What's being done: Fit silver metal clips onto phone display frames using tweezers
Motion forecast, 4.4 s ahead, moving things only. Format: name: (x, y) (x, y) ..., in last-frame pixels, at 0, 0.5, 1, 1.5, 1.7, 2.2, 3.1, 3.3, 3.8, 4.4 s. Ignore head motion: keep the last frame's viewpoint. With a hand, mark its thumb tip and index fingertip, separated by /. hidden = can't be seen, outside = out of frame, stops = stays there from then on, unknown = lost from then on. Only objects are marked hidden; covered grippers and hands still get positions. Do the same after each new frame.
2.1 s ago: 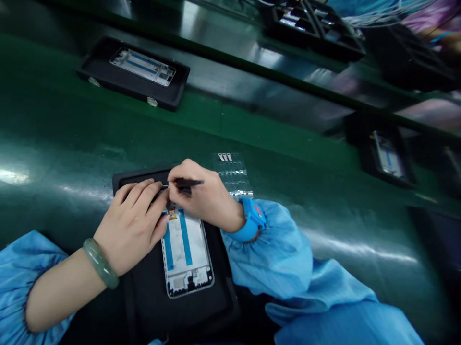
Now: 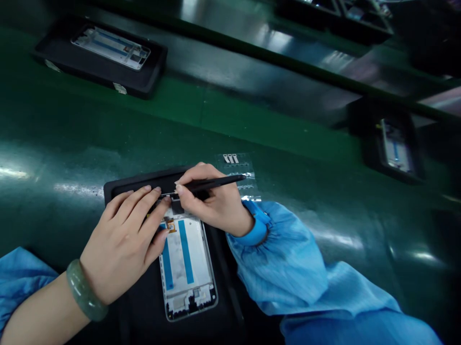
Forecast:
black tweezers: (209, 184) (207, 184) (207, 180) (208, 184) (209, 185) (221, 165) (216, 165) (217, 165) (212, 166) (213, 167)
phone display frame with blue strips: (187, 261) (187, 261) (187, 261) (187, 261) (187, 261) (188, 284) (178, 292) (179, 271) (180, 290) (187, 293)
left hand: (165, 228)/(171, 200) (164, 227)/(171, 200) (164, 228)/(170, 199) (164, 228)/(171, 200) (164, 229)/(171, 200) (162, 243)/(168, 220) (154, 214)/(150, 201) (154, 226)/(150, 205) (152, 248)/(153, 229) (152, 208)/(147, 198)
right hand: (180, 188)/(180, 186) (179, 185)/(178, 186) (179, 183)/(180, 184) (178, 188)/(179, 187) (179, 186)/(180, 185) (188, 166)/(194, 163) (182, 171)/(190, 168) (182, 171)/(189, 168) (179, 171)/(187, 167) (179, 172)/(185, 170)

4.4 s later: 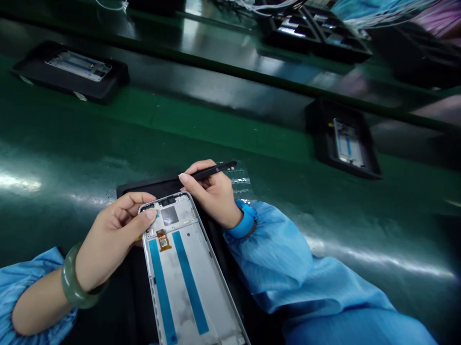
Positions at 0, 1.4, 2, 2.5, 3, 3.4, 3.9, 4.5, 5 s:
black tweezers: (209, 172) (226, 178) (261, 119) (200, 177) (180, 166) (253, 115) hidden hidden hidden
phone display frame with blue strips: (187, 280) (187, 281) (211, 119) (181, 266) (171, 255) (208, 94) (172, 75) stops
black foam tray: (180, 268) (180, 268) (180, 268) (180, 268) (179, 264) (203, 107) (168, 85) stops
phone display frame with blue strips: (349, 144) (349, 144) (349, 144) (349, 144) (349, 144) (349, 144) (330, 130) (317, 127) (304, 124)
black foam tray: (344, 140) (344, 140) (344, 140) (344, 140) (344, 140) (344, 140) (326, 126) (315, 123) (303, 120)
left hand: (157, 207)/(152, 200) (162, 214)/(158, 199) (148, 199)/(152, 184) (104, 172)/(109, 165) (97, 169)/(96, 160) (93, 165)/(87, 158) (109, 169)/(106, 163) (112, 166)/(112, 161) (113, 160)/(117, 158)
right hand: (180, 177)/(186, 175) (207, 174)/(199, 177) (231, 121)/(234, 129) (185, 189)/(185, 188) (180, 166)/(181, 163) (243, 118)/(239, 129) (302, 157)/(307, 146) (293, 150)/(296, 143) (286, 148)/(291, 140)

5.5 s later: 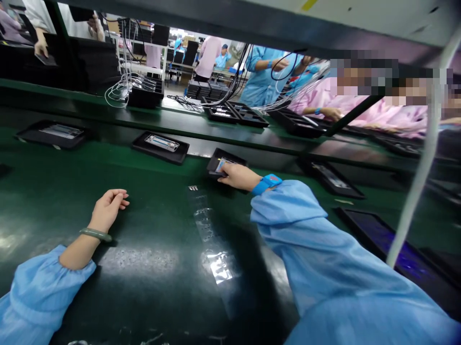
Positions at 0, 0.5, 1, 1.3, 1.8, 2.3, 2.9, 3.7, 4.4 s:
black tweezers: hidden hidden (205, 197) (214, 176) (203, 178) (191, 184) (175, 201) (174, 207) (174, 207)
phone display frame with blue strips: (225, 167) (166, 232) (174, 270) stops
black foam tray: (226, 166) (166, 231) (174, 274) stops
small silver metal clip: (196, 188) (196, 188) (196, 188) (196, 188) (193, 189) (172, 196) (157, 217) (155, 227) (155, 226)
left hand: (124, 191)/(125, 191) (125, 192)/(126, 187) (137, 201)/(139, 194) (183, 218)/(187, 205) (199, 221)/(198, 211) (174, 201)/(172, 205) (151, 238)/(152, 232) (151, 242)/(155, 235) (151, 242)/(156, 234)
right hand: (220, 179)/(222, 175) (175, 269)/(173, 269) (193, 201)/(189, 216) (205, 170)/(206, 177) (194, 175)/(199, 179) (182, 178)/(183, 186) (160, 203)/(166, 206) (159, 214)/(166, 213) (158, 212)/(166, 213)

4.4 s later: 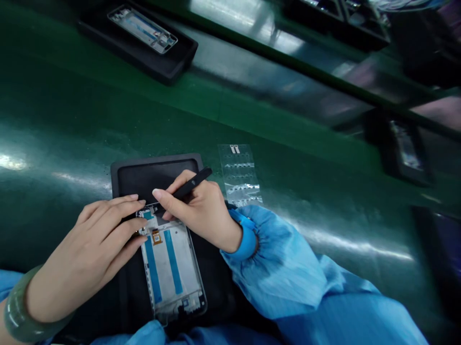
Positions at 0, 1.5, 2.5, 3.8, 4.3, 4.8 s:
black tweezers: (184, 189) (194, 186) (186, 198) (179, 202) (177, 189) (185, 195)
left hand: (138, 236)/(148, 223) (141, 233)/(155, 214) stops
right hand: (153, 197)/(168, 196) (161, 190)/(167, 186) (159, 195)/(159, 196) (150, 202)/(149, 200) (151, 192)/(156, 192) (160, 195)/(159, 197)

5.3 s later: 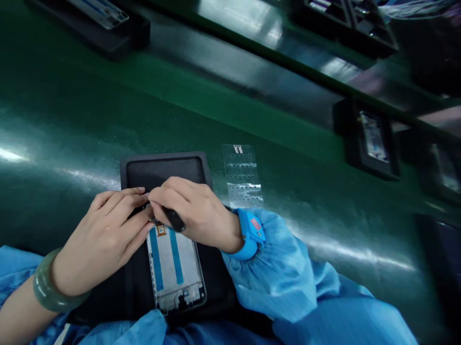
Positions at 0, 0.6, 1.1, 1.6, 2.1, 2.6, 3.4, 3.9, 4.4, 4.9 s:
black tweezers: (170, 215) (186, 156) (302, 99) (284, 127) (255, 172) (202, 255) (313, 148) (265, 137) (289, 134) (203, 163)
phone display frame with blue strips: (175, 258) (165, 267) (223, 68) (196, 46) stops
black foam tray: (174, 241) (169, 251) (235, 80) (208, 58) stops
phone display frame with blue strips: (374, 137) (374, 137) (374, 137) (382, 123) (395, 101) (184, 128) (160, 262) stops
black foam tray: (368, 139) (368, 139) (368, 139) (373, 126) (380, 107) (188, 149) (167, 275) stops
small silver metal clip: (240, 149) (240, 149) (240, 149) (240, 149) (240, 149) (240, 149) (240, 149) (240, 149) (269, 142) (144, 199)
left hand: (148, 224)/(155, 210) (125, 228)/(144, 216) (77, 193)/(75, 167) (87, 191)/(90, 171) (91, 195)/(95, 174) (90, 198)/(89, 164) (102, 201)/(96, 160) (228, 227)/(234, 197) (229, 225)/(235, 202) (143, 200)/(145, 207)
right hand: (156, 202)/(152, 203) (190, 155)/(187, 148) (298, 104)/(296, 116) unknown

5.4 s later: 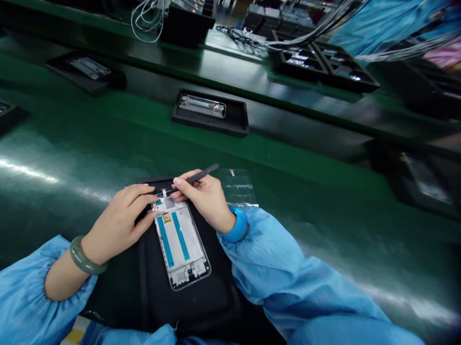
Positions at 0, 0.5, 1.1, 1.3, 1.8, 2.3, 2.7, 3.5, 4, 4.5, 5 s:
black tweezers: (193, 178) (191, 187) (192, 186) (192, 186) (190, 188) (211, 175) (191, 180) (187, 188) (186, 185) stops
left hand: (154, 211)/(157, 200) (160, 221)/(163, 209) (160, 221)/(163, 210) (160, 222)/(164, 210) (160, 221)/(168, 204) (166, 224)/(169, 203) stops
right hand: (175, 178)/(179, 179) (174, 189)/(178, 190) (173, 189)/(177, 190) (173, 189)/(176, 190) (173, 189)/(174, 191) (182, 176)/(183, 178) (173, 187)/(175, 182) (172, 190)/(169, 189) (170, 190)/(169, 188) (169, 192)/(168, 189) (168, 192)/(166, 189)

